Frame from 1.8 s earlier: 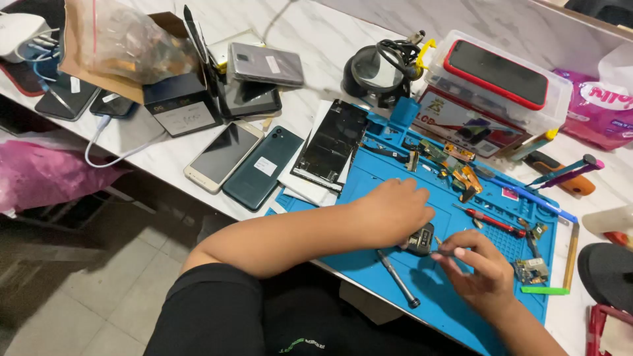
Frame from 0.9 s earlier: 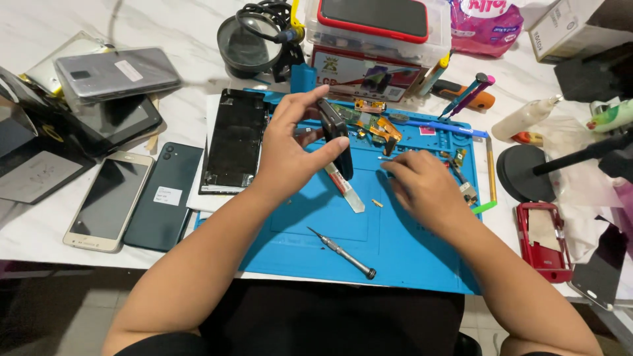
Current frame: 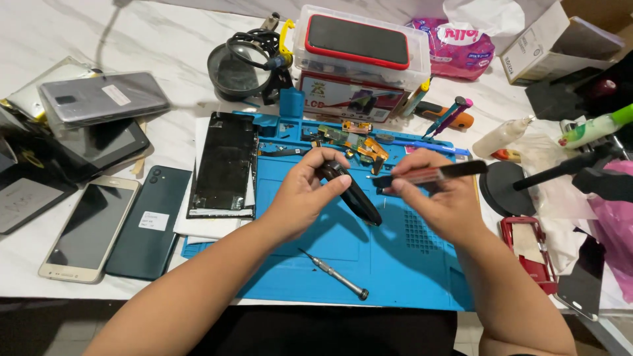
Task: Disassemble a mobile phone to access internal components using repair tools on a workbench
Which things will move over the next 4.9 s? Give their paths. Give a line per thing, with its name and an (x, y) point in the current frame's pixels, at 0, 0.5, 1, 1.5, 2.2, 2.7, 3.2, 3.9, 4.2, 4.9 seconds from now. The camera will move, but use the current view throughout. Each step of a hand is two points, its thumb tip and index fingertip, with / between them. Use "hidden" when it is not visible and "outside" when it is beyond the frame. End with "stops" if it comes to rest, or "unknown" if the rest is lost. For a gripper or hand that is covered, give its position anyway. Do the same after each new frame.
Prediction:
black keypad mobile phone: (351, 193) (349, 192) (346, 191) (342, 188) (341, 192) (335, 188) (341, 192) (335, 188) (335, 188) (330, 178)
flat metal pry tool with red label: (430, 175) (409, 188) (407, 188) (397, 198) (395, 178) (396, 185) (397, 193) (365, 240) (363, 243) (403, 233)
left hand: (348, 179)/(344, 163) (348, 179)/(344, 167) (346, 176)/(342, 167) (340, 173)/(338, 164) (343, 180)/(333, 168) (343, 179)/(334, 165) (344, 180)/(335, 165) (339, 177)/(328, 164) (339, 177)/(329, 164) (342, 165)/(284, 141)
right hand: (390, 182)/(391, 171) (373, 187)/(370, 182) (368, 184)/(370, 176) (367, 192)/(366, 190) (366, 185)/(371, 180) (350, 206)/(345, 208) (364, 197)/(363, 193) (354, 209)/(359, 219) (363, 212)/(361, 216) (363, 207)/(361, 208)

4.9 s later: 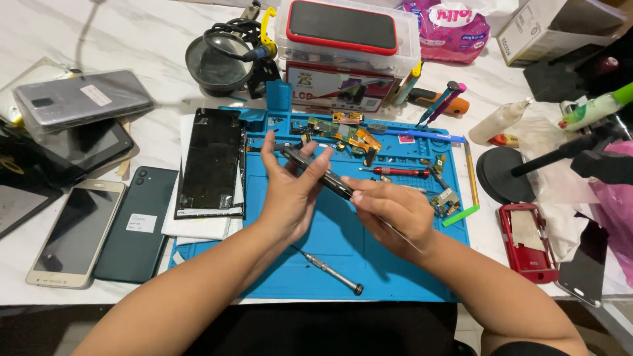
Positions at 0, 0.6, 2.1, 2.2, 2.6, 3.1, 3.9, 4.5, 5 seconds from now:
black keypad mobile phone: (318, 172) (321, 171) (342, 192) (338, 185) (318, 158) (338, 179) (331, 185) (334, 180) (329, 199)
flat metal pry tool with red label: (392, 227) (408, 195) (423, 200) (423, 199) (419, 181) (416, 198) (394, 242) (401, 228) (373, 280)
black phone keypad: hidden hidden (355, 185) (353, 184) (358, 177) hidden hidden hidden (397, 208)
phone front cover with screen window: hidden hidden (338, 166) (336, 162) (313, 143) (334, 167) (328, 180) (333, 176) (325, 209)
small curved black phone trim piece: hidden hidden (320, 242) (318, 229) (337, 265) stops
left hand: (329, 158)/(271, 135) (340, 180)/(304, 138) (337, 198)/(341, 137) (333, 195)/(336, 132) (335, 182)/(304, 102) (361, 206)/(334, 148) (360, 198)/(325, 167) (359, 194)/(324, 161) (356, 211)/(320, 198)
right hand: (351, 201)/(349, 202) (369, 183)/(379, 177) (378, 180)/(380, 180) (380, 180)/(382, 181) (378, 175)/(385, 175) (369, 188)/(388, 189) (351, 205)/(356, 216) (351, 197)/(360, 202) (351, 243)/(356, 255)

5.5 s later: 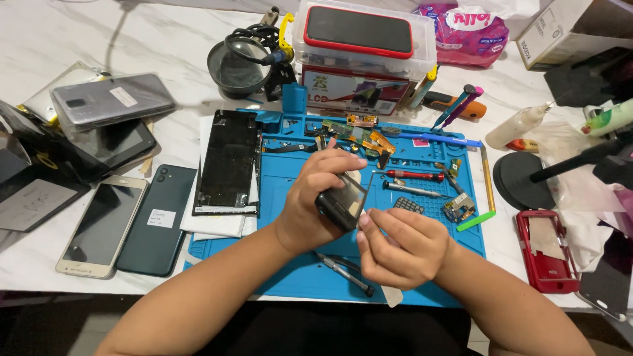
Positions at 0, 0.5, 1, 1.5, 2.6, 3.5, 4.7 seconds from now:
black keypad mobile phone: (342, 199) (342, 187) (341, 183) (342, 185) (341, 188) (307, 151) (314, 182)
flat metal pry tool with red label: (382, 267) (384, 259) (407, 239) (386, 259) (386, 223) (481, 132) (365, 257)
phone front cover with screen window: (343, 201) (344, 186) (343, 182) (343, 183) (351, 180) (432, 127) (367, 194)
left hand: (365, 212)/(342, 189) (361, 197)/(342, 174) (374, 201)/(346, 173) (370, 199)/(341, 173) (349, 203)/(361, 164) (300, 169)/(307, 119) (267, 133)/(314, 139)
right hand: (357, 233)/(365, 243) (362, 215)/(363, 224) (364, 205)/(369, 209) (360, 224)/(361, 220) (358, 187)/(355, 186) (446, 123)/(452, 116) (339, 232)/(349, 245)

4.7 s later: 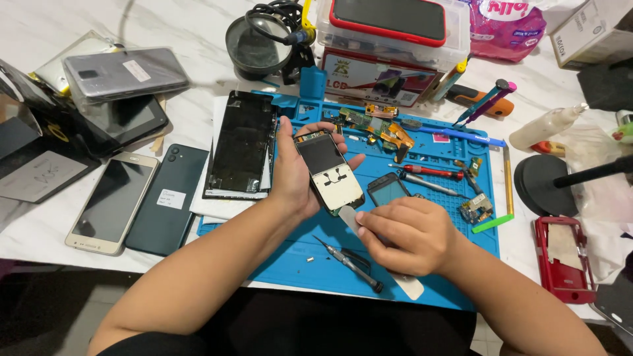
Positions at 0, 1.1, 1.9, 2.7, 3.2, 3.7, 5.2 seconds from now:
black keypad mobile phone: (329, 171) (335, 166) (333, 162) (334, 162) (339, 160) (335, 161) (331, 167)
flat metal pry tool with red label: (382, 253) (397, 242) (393, 246) (390, 225) (381, 236) (381, 250) (390, 244)
left hand: (284, 117)/(332, 126) (287, 132)/(312, 125) (291, 142)/(308, 126) (322, 144)/(320, 131) (324, 139)/(315, 132) (287, 125)/(331, 115) (286, 137)/(326, 133)
right hand: (356, 226)/(365, 240) (365, 215)/(369, 215) (367, 216)/(369, 218) (369, 206)/(375, 210) (372, 203)/(372, 214) (364, 222)/(368, 236) (369, 215)/(372, 221)

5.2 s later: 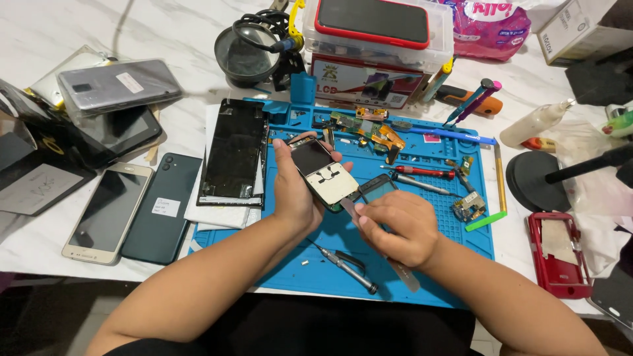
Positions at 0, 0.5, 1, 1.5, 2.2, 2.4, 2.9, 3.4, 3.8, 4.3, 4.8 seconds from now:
black keypad mobile phone: (322, 171) (323, 170) (332, 171) (339, 163) (337, 168) (337, 167) (329, 151) (335, 155) (330, 156) (332, 155) (332, 161)
flat metal pry tool with red label: (380, 245) (374, 254) (392, 229) (406, 228) (391, 229) (392, 227) (389, 224) (392, 215) (395, 208) (398, 200) (390, 216)
left hand: (277, 143)/(316, 138) (274, 141)/(310, 135) (283, 144)/(309, 133) (365, 185)/(319, 117) (350, 186)/(326, 123) (350, 186)/(323, 122) (340, 173)/(306, 103) (341, 178)/(321, 107) (339, 178)/(324, 109) (349, 172)/(307, 118) (343, 181)/(321, 118)
right hand: (359, 217)/(361, 223) (350, 225)/(357, 239) (361, 201)/(366, 205) (364, 194)/(376, 205) (365, 195)/(372, 210) (367, 193)/(373, 207) (369, 207)/(366, 204) (364, 198)/(363, 205) (359, 194)/(362, 205) (372, 186)/(377, 184) (370, 197)/(363, 180)

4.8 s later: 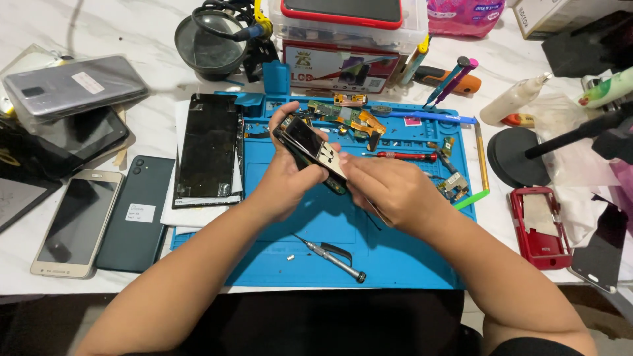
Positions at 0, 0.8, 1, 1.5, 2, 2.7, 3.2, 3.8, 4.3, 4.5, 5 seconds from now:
black keypad mobile phone: (311, 151) (314, 154) (311, 148) (325, 141) (325, 144) (306, 117) (326, 162) (326, 173) (331, 187) (335, 191) (337, 197)
flat metal pry tool with red label: (372, 204) (374, 201) (374, 202) (374, 204) (385, 211) (378, 198) (408, 209) (374, 239) (360, 248) (364, 254) (359, 266)
left hand: (323, 171)/(295, 107) (323, 174)/(301, 106) (328, 171)/(294, 101) (324, 171)/(313, 105) (327, 174)/(319, 97) (319, 147)/(294, 75) (336, 195)/(325, 110) (356, 195)/(316, 133) (365, 208)/(327, 156) (368, 215)/(333, 159) (369, 231)/(344, 170)
right hand: (350, 187)/(343, 170) (349, 186)/(343, 174) (351, 179)/(345, 163) (369, 188)/(369, 203) (371, 200)/(375, 199) (380, 207)/(384, 207) (383, 206)/(391, 194) (349, 234)/(353, 232) (344, 211)/(344, 212) (348, 209)/(341, 192) (348, 237)/(354, 237)

